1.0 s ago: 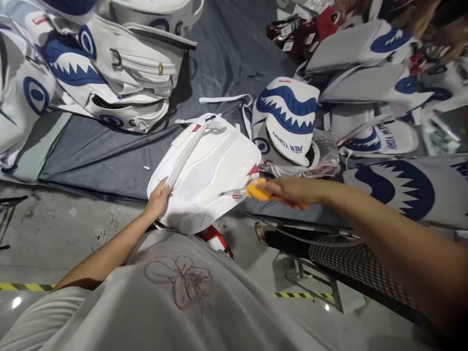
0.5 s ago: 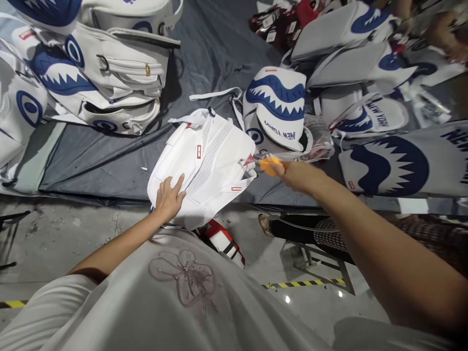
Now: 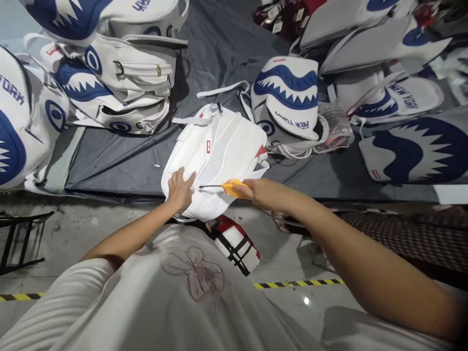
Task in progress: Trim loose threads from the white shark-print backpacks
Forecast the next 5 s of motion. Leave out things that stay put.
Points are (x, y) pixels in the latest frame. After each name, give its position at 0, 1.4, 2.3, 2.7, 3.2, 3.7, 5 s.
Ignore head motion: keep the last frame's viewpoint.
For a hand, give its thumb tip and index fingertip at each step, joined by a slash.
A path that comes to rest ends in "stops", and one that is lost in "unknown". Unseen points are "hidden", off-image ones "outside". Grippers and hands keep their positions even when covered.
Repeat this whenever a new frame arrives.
orange air blow gun: (234, 188) (246, 224) (237, 202) (237, 201) (239, 221) (215, 231) (229, 229)
white shark-print backpack: (214, 162) (223, 158) (227, 146) (230, 147) (226, 148) (229, 149) (228, 164)
left hand: (193, 190)/(194, 175) (185, 167)/(187, 170) (185, 160)/(194, 165) (182, 154)/(199, 162) (178, 148)/(200, 157) (191, 159)/(195, 169) (203, 187)/(213, 178)
right hand: (239, 179)/(244, 189) (246, 229)/(251, 233) (237, 209)/(240, 212) (234, 202)/(239, 208) (238, 229)/(238, 231) (211, 235)/(215, 241) (233, 235)/(222, 238)

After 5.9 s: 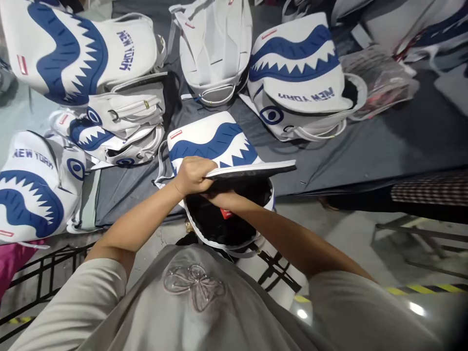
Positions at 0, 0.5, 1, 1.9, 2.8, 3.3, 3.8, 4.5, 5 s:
orange air blow gun: hidden hidden (243, 235) (238, 199) hidden hidden (258, 191) hidden hidden
white shark-print backpack: (219, 175) (215, 175) (216, 174) (216, 167) (223, 160) (224, 160) (219, 167) (221, 186) (278, 185)
left hand: (212, 172)/(214, 176) (207, 165)/(203, 174) (199, 156)/(197, 166) (228, 161)/(222, 163) (221, 232)/(224, 230) (230, 230)/(229, 223) (217, 237)/(220, 240) (196, 190)/(194, 184) (215, 193)/(225, 185)

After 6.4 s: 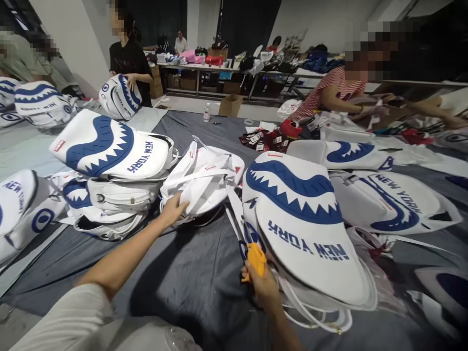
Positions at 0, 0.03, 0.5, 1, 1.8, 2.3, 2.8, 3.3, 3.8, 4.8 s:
orange air blow gun: (256, 259) (256, 257) (259, 278) (206, 287) (162, 325) (125, 312) outside outside outside outside
white shark-print backpack: (201, 182) (196, 188) (135, 286) (66, 342) (112, 343) outside outside (132, 327) outside (113, 334)
left hand: (191, 206)/(188, 207) (185, 213)/(181, 215) outside outside/(74, 332) (69, 343)/outside (87, 345)/outside outside/(121, 322) (138, 329)/(152, 326) outside/(156, 336) (105, 286)/(120, 303)
right hand: (245, 259)/(247, 256) (246, 256)/(248, 251) (245, 274)/(253, 273) (193, 297)/(202, 285) (160, 326)/(168, 347) (110, 336)/(127, 335) (191, 350)/outside outside outside outside

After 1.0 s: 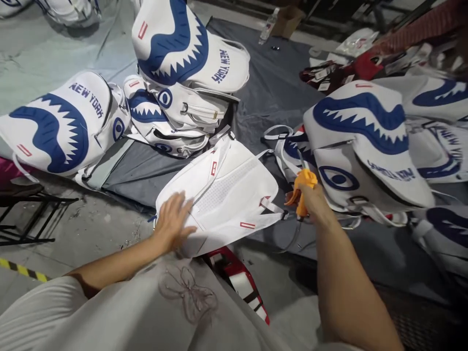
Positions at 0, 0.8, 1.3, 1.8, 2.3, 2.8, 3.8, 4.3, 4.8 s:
orange air blow gun: (305, 182) (269, 201) (243, 190) (304, 214) (332, 247) (320, 237) (248, 242) (247, 247) (245, 267)
white shark-print backpack: (217, 195) (229, 204) (225, 206) (243, 194) (240, 190) (245, 192) (243, 186) stops
left hand: (194, 227)/(193, 203) (179, 213)/(195, 224) (191, 216)/(198, 230) (242, 224)/(234, 198) (231, 209)/(234, 212) (253, 231)/(249, 213) (201, 183)/(214, 194) (194, 181)/(210, 189) (197, 180)/(214, 190)
right hand: (293, 188)/(292, 185) (268, 201)/(275, 212) (236, 201)/(239, 205) (307, 208)/(314, 218) (337, 244)/(335, 254) (318, 243)/(316, 243) (246, 249)/(248, 255) (244, 250)/(247, 255) (240, 275)/(242, 276)

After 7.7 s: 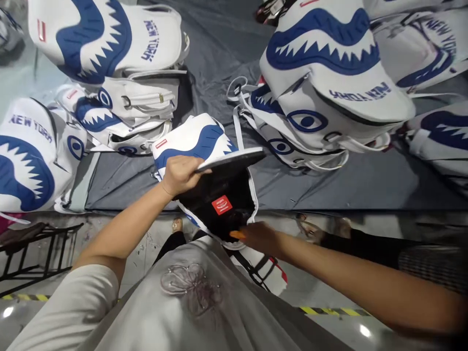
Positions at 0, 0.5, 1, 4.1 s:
orange air blow gun: (238, 234) (251, 170) (202, 208) hidden
white shark-print backpack: (206, 175) (204, 170) (203, 170) outside
left hand: (211, 170)/(204, 169) (202, 155)/(198, 162) (208, 153)/(203, 160) (240, 71)/(240, 67)
right hand: (235, 232)/(238, 232) (244, 171)/(249, 171) (213, 212)/(218, 209) unknown

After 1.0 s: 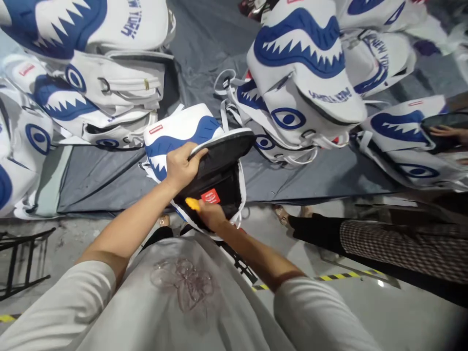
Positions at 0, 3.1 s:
white shark-print backpack: (196, 166) outside
left hand: (204, 148)/(197, 156) (244, 60)/(239, 57)

